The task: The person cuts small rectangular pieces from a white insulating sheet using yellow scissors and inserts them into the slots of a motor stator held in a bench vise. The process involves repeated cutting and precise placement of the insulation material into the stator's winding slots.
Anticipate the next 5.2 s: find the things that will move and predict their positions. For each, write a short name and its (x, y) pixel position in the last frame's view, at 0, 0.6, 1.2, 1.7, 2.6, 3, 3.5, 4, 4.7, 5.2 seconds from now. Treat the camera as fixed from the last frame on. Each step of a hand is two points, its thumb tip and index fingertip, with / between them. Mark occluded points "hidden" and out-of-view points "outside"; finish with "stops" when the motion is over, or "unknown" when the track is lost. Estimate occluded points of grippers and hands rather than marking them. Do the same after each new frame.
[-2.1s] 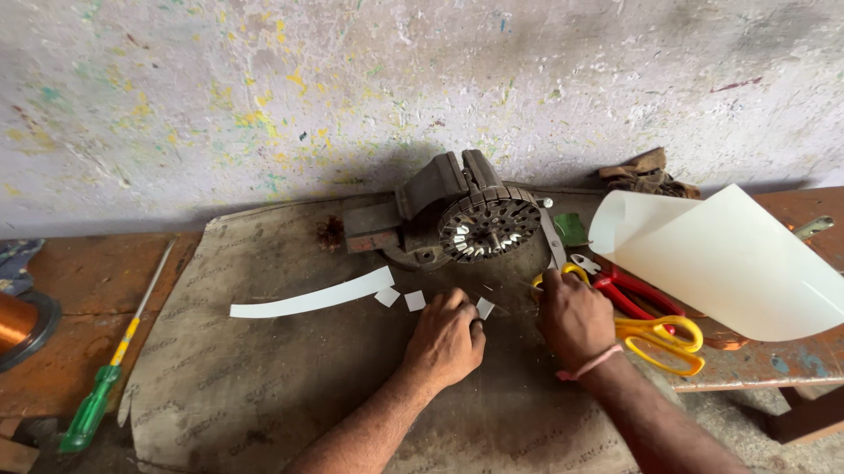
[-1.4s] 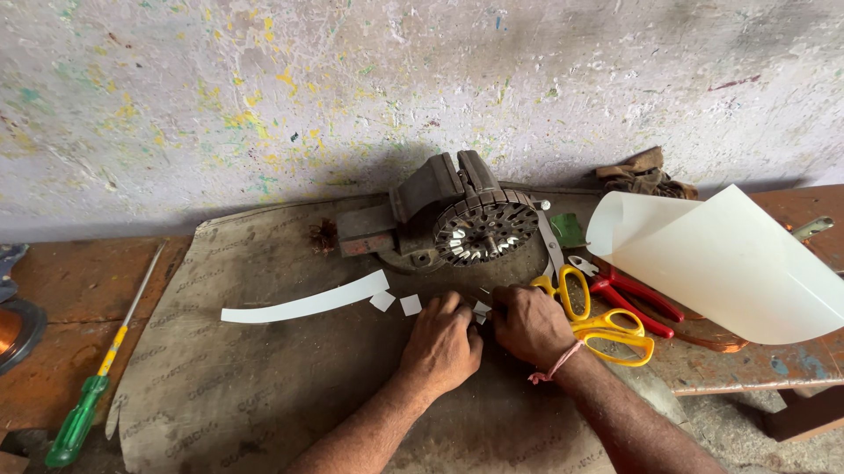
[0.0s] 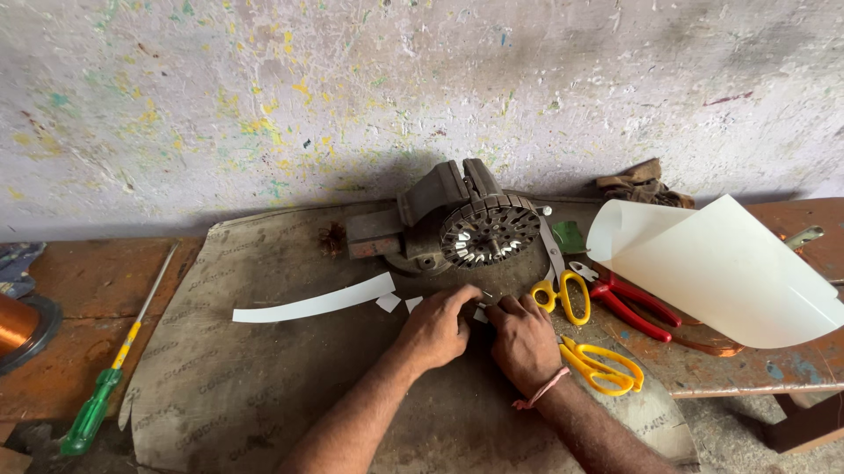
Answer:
yellow-handled scissors: (558, 270) (558, 270) (558, 270) (558, 270) (603, 251) (563, 303) (549, 303) (552, 303) (596, 295) (568, 266)
small white insulation piece: (481, 313) (480, 312) (487, 314) (487, 320) (503, 304) (518, 226) (526, 220) (527, 220) (530, 229) (487, 273)
left hand: (465, 324)/(478, 295) (461, 330)/(476, 286) (462, 331)/(480, 298) (469, 311)/(479, 289) (503, 309)/(513, 280) (521, 223)/(523, 216) (529, 219)/(533, 213) (529, 219)/(531, 214) (527, 228)/(521, 231) (496, 286)/(485, 286)
right hand: (502, 332)/(485, 307) (499, 339)/(485, 313) (505, 348)/(492, 328) (501, 353)/(493, 340) (598, 286)/(612, 252) (556, 377)/(553, 292) (539, 370)/(542, 294) (540, 369)/(542, 294) (565, 325)/(572, 286) (545, 298)/(565, 285)

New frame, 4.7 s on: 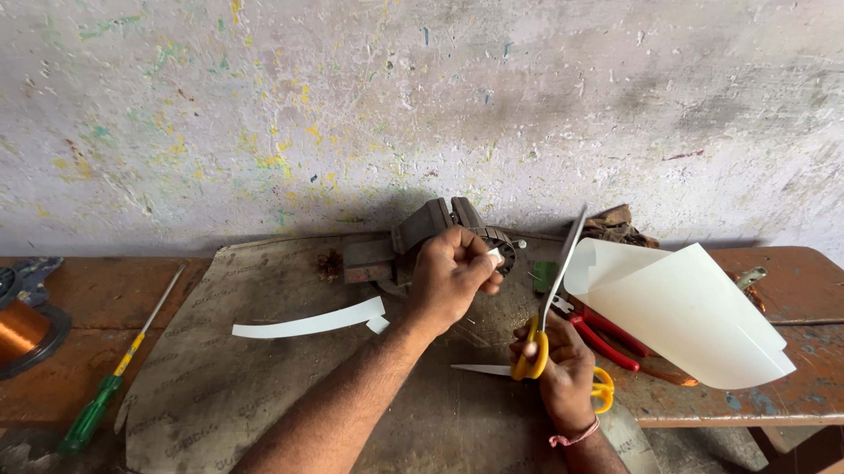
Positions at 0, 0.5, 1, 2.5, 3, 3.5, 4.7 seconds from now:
yellow-handled scissors: (545, 313) (527, 290) (501, 303) stops
small white insulation piece: (493, 257) (457, 294) (457, 308) (435, 301) (455, 260) hidden hidden
left hand: (491, 256)/(485, 259) (463, 306)/(454, 306) (451, 307)/(451, 305) (432, 305)/(433, 304) (425, 233)/(435, 226) (421, 244)/(443, 245) (422, 252)/(444, 242)
right hand: (527, 346)/(536, 312) (514, 324)/(533, 313) (495, 316)/(502, 321) (437, 317)/(435, 302) (452, 263)/(460, 261) (448, 255)/(450, 255) (446, 257)/(450, 260)

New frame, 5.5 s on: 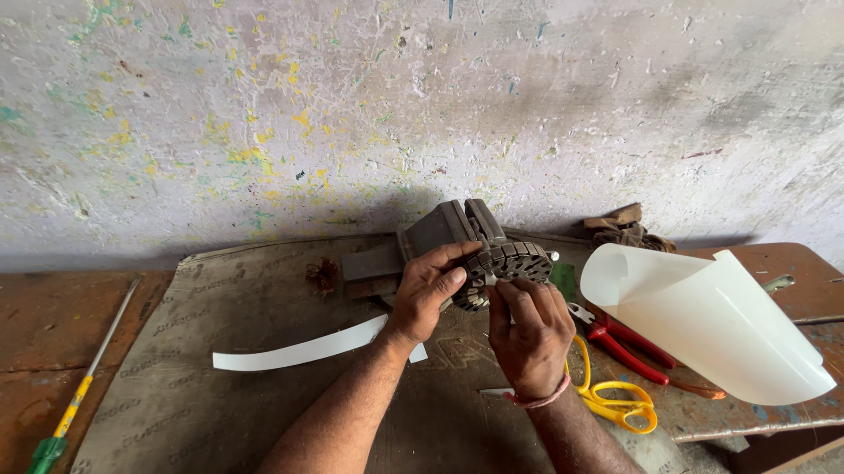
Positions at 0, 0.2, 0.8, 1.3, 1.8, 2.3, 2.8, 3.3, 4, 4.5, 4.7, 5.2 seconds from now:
small white insulation piece: (418, 353) (418, 353) (418, 353) hidden hidden hidden hidden hidden (427, 360) (425, 362) (444, 363) (480, 387)
left hand: (463, 271)/(480, 248) (461, 271)/(478, 249) (468, 277)/(469, 239) (489, 281)/(464, 223) (492, 279)/(476, 229) (490, 282)/(485, 232) (489, 279)/(488, 236) (489, 279)/(490, 236) (421, 363)/(413, 348) (421, 360)/(410, 353) (439, 356)/(438, 345) (469, 377)/(469, 369)
right hand: (491, 288)/(500, 287) (489, 283)/(499, 281) (539, 275)/(569, 247) (538, 286)/(554, 246) (533, 285)/(553, 246) (532, 283)/(554, 246) (532, 287)/(555, 248) (543, 287)/(560, 248) (586, 281)/(585, 251) (581, 278)/(582, 253) (599, 276)/(594, 251) (501, 383)/(497, 365)

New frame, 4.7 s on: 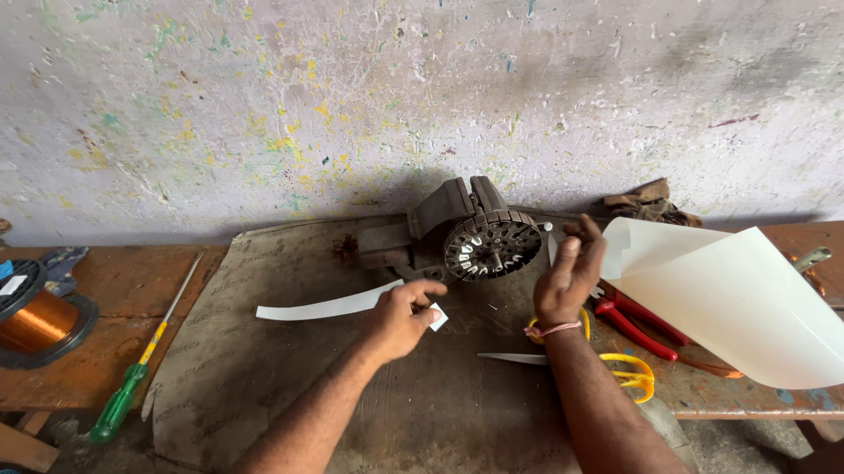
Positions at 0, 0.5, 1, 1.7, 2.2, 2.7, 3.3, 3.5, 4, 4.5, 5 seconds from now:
small white insulation piece: (437, 316) (472, 340) (466, 340) (466, 340) (467, 340) (465, 341) (475, 338) (472, 339) (471, 332) stops
thin dark metal blade: hidden (477, 320) hidden hidden hidden hidden (481, 324) (494, 329) (481, 324) stops
left hand: (438, 313)/(438, 304) (466, 335)/(468, 328) (463, 338)/(462, 297) (461, 334)/(462, 320) (460, 336)/(463, 319) (460, 336)/(463, 319) (456, 341)/(462, 331) (457, 355)/(459, 339) (473, 347)/(458, 307) (468, 349)/(458, 314) (468, 352)/(460, 319)
right hand: (575, 237)/(579, 216) (490, 338)/(489, 322) (473, 338)/(458, 318) (477, 339)/(471, 332) (479, 339)/(472, 334) (481, 341)/(473, 336) (502, 340)/(489, 329) (509, 364)/(491, 341) (504, 334)/(500, 331) (482, 331)/(485, 322) (484, 325)/(489, 320)

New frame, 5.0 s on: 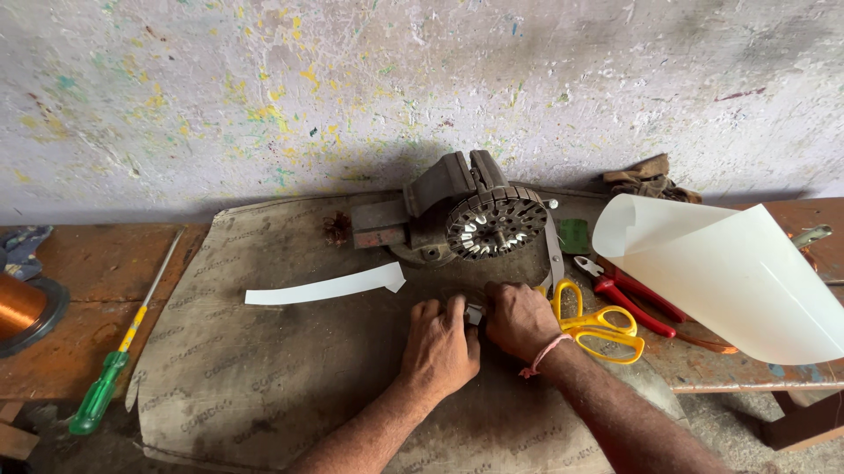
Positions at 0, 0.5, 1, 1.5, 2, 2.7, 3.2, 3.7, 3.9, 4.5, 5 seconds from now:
left hand: (471, 337)/(462, 302) (471, 345)/(441, 285) (446, 326)/(465, 283) (445, 324)/(461, 282) (445, 326)/(461, 286) (468, 315)/(464, 304) (463, 309)/(460, 297) (464, 307)/(458, 297) (456, 309)/(458, 293) (457, 312)/(460, 310) (456, 311)/(460, 309)
right hand: (487, 308)/(491, 303) (486, 329)/(484, 317) (491, 330)/(470, 305) (497, 340)/(479, 320) (497, 345)/(479, 328) (496, 344)/(495, 332) (481, 300)/(478, 293) (477, 310)/(464, 297) (477, 310)/(464, 294) (481, 312)/(474, 308) (481, 314)/(479, 309)

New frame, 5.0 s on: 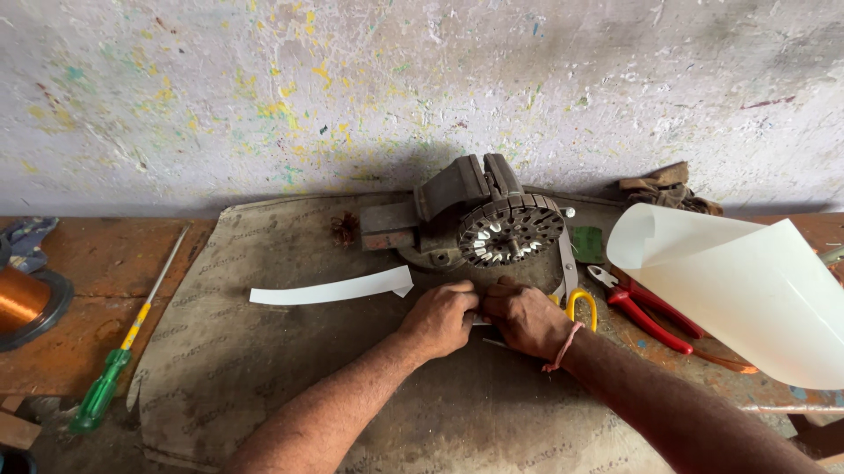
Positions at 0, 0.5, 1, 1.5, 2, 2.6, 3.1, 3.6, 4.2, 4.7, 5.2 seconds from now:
thin dark metal blade: hidden hidden hidden (501, 318) (487, 306) (491, 307) (489, 302) hidden hidden (495, 307) (505, 317)
left hand: (465, 317)/(470, 314) (466, 315)/(472, 315) (458, 324)/(468, 321) (480, 330)/(470, 320) (481, 339)/(472, 330) (480, 341)/(469, 331) (481, 342)/(469, 330) (471, 348)/(467, 321) (459, 335)/(477, 296) (461, 334)/(477, 307) (496, 322)/(473, 314)
right hand: (491, 320)/(489, 315) (501, 322)/(489, 317) (512, 326)/(494, 317) (537, 345)/(516, 326) (495, 311)/(504, 309) (496, 315)/(488, 295) (503, 304)/(505, 295) (494, 328)/(484, 297) (501, 334)/(486, 303) (501, 351)/(490, 332) (501, 364)/(497, 349)

